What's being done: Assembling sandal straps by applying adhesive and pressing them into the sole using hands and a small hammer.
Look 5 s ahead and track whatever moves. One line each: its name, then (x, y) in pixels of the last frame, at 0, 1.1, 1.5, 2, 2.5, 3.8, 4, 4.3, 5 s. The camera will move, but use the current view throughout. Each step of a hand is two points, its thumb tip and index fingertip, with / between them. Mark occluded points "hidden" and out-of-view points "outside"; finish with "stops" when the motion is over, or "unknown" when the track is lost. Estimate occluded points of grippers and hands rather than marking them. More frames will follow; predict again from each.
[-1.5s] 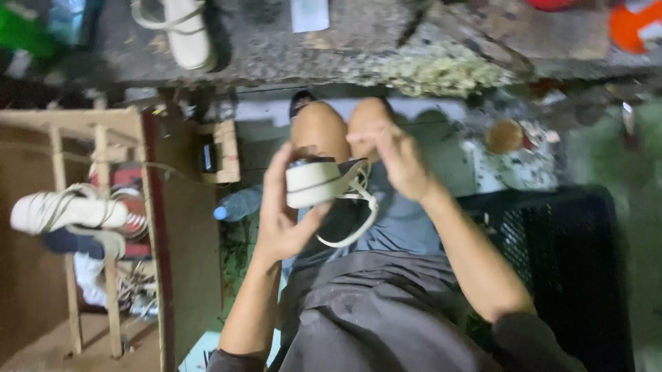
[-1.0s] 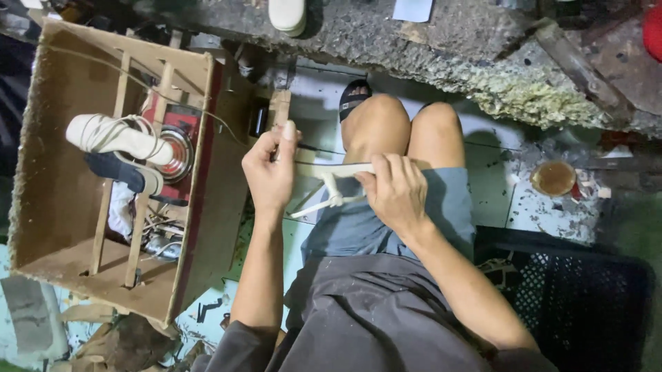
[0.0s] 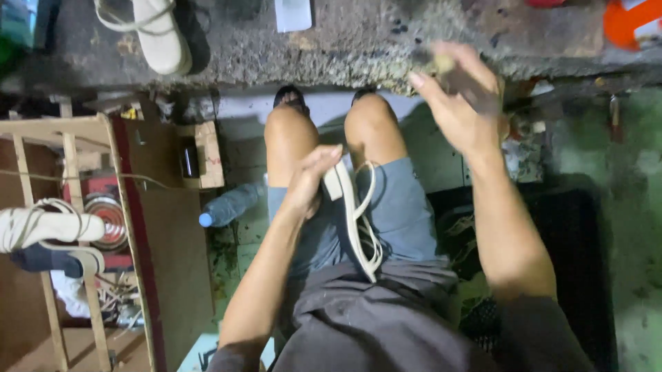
cream strappy sandal with black sole: (350, 215) (355, 217) (358, 216) (350, 207) (362, 163) (350, 186) (349, 184) (348, 184) (353, 194)
small hammer: (465, 74) (406, 225) (413, 175) (411, 115) (464, 190) (429, 251) (414, 224) (416, 215) (444, 154)
left hand: (338, 153)/(342, 156) (346, 146)/(362, 152) (348, 145)/(362, 150) (320, 116)/(359, 132) (338, 114)/(384, 123) (339, 192)/(335, 175) (340, 195)/(334, 177) (339, 201)/(334, 176) (327, 222)/(338, 191)
right hand: (417, 75)/(428, 54) (371, 205)/(373, 206) (376, 168)/(377, 164) (367, 123)/(368, 121) (403, 173)/(409, 167) (381, 231)/(385, 227) (369, 214)/(379, 210) (372, 218)/(376, 212) (406, 112)/(413, 105)

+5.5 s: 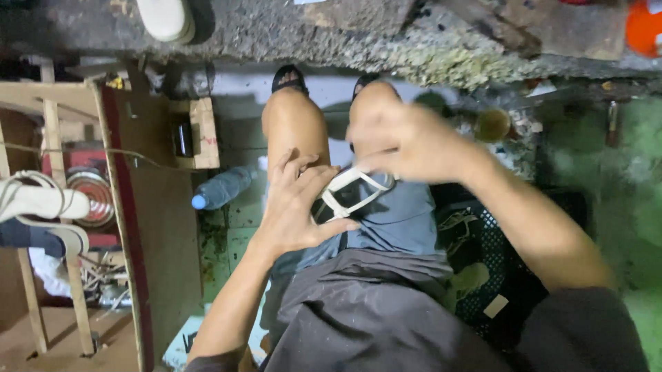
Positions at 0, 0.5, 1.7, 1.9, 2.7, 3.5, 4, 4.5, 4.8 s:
cream strappy sandal with black sole: (346, 186) (341, 191) (357, 173) (370, 169) (409, 227) (356, 227) (348, 198) (341, 195) (340, 155)
left hand: (359, 228)/(338, 171) (323, 214)/(338, 179) (373, 178)/(372, 157) (375, 175)/(376, 156) (397, 229)/(371, 146) (329, 228)/(308, 163) (303, 201)/(297, 186) (309, 193)/(313, 180) (274, 168)/(233, 121)
right hand: (350, 163)/(352, 146) (346, 201)/(351, 179) (375, 174)/(378, 158) (392, 166)/(391, 154) (396, 223)/(391, 197) (343, 232)/(350, 201) (390, 210)/(370, 171) (355, 201)/(365, 183) (366, 186)/(371, 180)

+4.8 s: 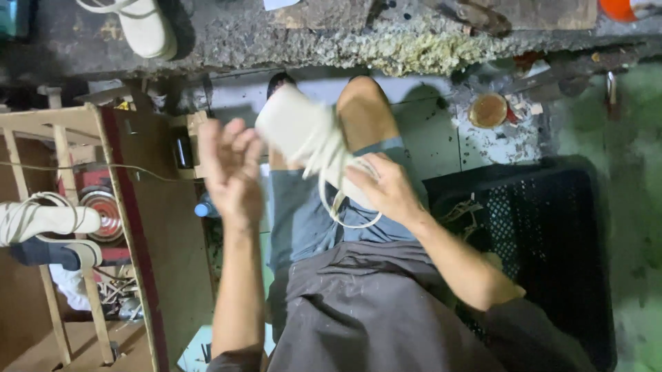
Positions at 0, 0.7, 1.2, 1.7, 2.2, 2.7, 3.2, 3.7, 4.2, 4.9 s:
cream strappy sandal with black sole: (319, 148) (332, 137) (348, 163) (308, 127) (342, 182) (345, 194) stops
small white sticker sheet: (280, 3) (280, 3) (280, 3) (280, 3) outside (294, 104) (327, 158) (334, 165) stops
left hand: (255, 165)/(213, 124) (323, 158)/(335, 155) (335, 188)/(341, 199) (322, 168)/(308, 147) (348, 226)/(345, 195) (282, 114)/(284, 110) (323, 145)/(325, 141) (326, 145)/(333, 142) (333, 152)/(335, 149) (338, 157)/(339, 156)
right hand: (349, 177)/(354, 171) (371, 114)/(359, 104) (377, 87)/(364, 86) (321, 221)/(318, 182) outside (314, 116)/(321, 83) (346, 142)/(342, 129) (346, 136)/(340, 128) (345, 141)/(334, 138) (348, 143)/(347, 150)

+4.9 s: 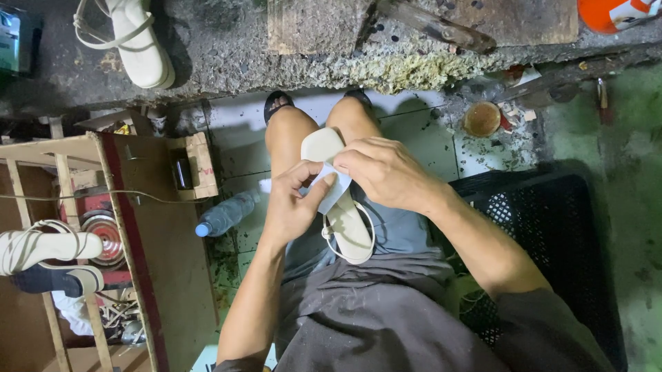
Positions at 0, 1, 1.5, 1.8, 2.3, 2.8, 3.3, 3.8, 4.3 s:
cream strappy sandal with black sole: (343, 210) (343, 210) (343, 210) (343, 210) (343, 210) (343, 207) (342, 185) stops
small white sticker sheet: (329, 187) (330, 167) (303, 56) stops
left hand: (334, 176)/(335, 176) (336, 149)/(336, 141) (362, 120)/(368, 119) (340, 141)/(350, 133) (341, 155)/(351, 148) (359, 136)/(336, 129) (316, 138)/(303, 121) (344, 210)/(337, 186) (344, 201)/(343, 191)
right hand: (343, 163)/(342, 169) (359, 137)/(355, 136) (395, 112)/(388, 105) (365, 135)/(367, 114) (364, 151)/(369, 114) (380, 152)/(387, 121) (369, 200)/(374, 181) (351, 208)/(359, 192) (363, 202)/(368, 187)

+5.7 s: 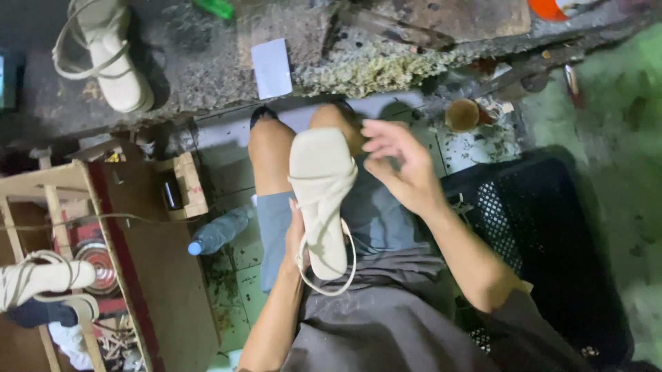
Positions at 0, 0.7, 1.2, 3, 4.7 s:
cream strappy sandal with black sole: (323, 202) (345, 225) (332, 149) (508, 289) hidden
left hand: (300, 201)/(316, 198) (321, 221)/(342, 218) (323, 175)/(330, 157) (429, 209)/(437, 207) (133, 244)/(81, 231)
right hand: (364, 162)/(368, 124) (364, 167)/(353, 141) (406, 208)/(392, 190) (463, 246)/(467, 236) (211, 212)/(208, 201)

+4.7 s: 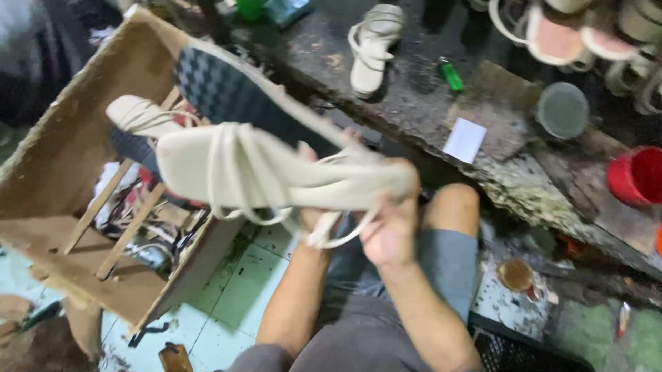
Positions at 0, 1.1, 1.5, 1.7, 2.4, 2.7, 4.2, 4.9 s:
cream strappy sandal upper: (147, 116) (147, 116) (150, 115) (151, 110) (381, 165) (501, 145) (489, 214) (482, 218)
black sole with cream heel: (134, 148) (130, 137) (138, 140) (143, 145) (225, 152) (411, 245) (547, 243) (547, 243)
cream strappy sandal upper: (284, 174) (191, 82) (186, 81) stops
black sole with cream heel: (259, 103) (112, 192) stops
left hand: (346, 166)/(324, 133) (168, 170)/(144, 157) (185, 170)/(158, 159) (184, 168)/(158, 158) (231, 210)/(214, 185) (353, 278)/(366, 250) (428, 186)/(428, 179) (436, 197)/(438, 192)
right hand: (389, 187)/(390, 179) (221, 123)/(223, 119) (179, 140)/(183, 133) (194, 131)/(197, 126) (443, 190)/(440, 175) (551, 203)/(544, 191) (476, 233)/(461, 250) (480, 215)/(483, 209)

